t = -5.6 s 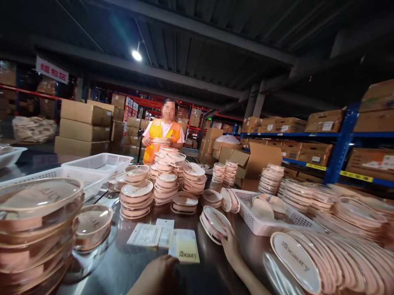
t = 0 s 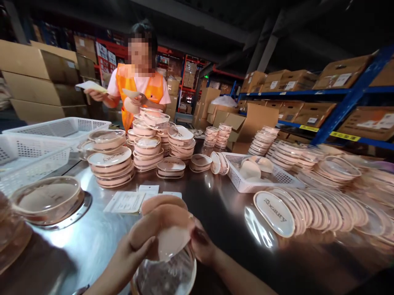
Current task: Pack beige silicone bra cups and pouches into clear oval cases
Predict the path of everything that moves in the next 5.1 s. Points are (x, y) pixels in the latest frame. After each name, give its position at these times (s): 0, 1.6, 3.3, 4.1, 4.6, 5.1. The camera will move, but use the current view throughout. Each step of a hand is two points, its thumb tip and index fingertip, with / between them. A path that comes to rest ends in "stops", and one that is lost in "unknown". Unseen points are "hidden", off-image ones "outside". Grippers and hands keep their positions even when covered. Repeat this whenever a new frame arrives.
clear oval case: (166, 273) (166, 273) (166, 273) (184, 265) (184, 275) (184, 285)
beige silicone bra cups: (166, 227) (163, 238) (252, 167) (258, 171) stops
left hand: (158, 234)/(158, 225) (161, 242)/(162, 219) (142, 222)/(141, 219) unknown
right hand: (191, 227)/(170, 211) (186, 214)/(182, 221) (246, 177)/(241, 179) (164, 265)/(158, 244) (215, 211)/(220, 188) (340, 279)/(330, 259)

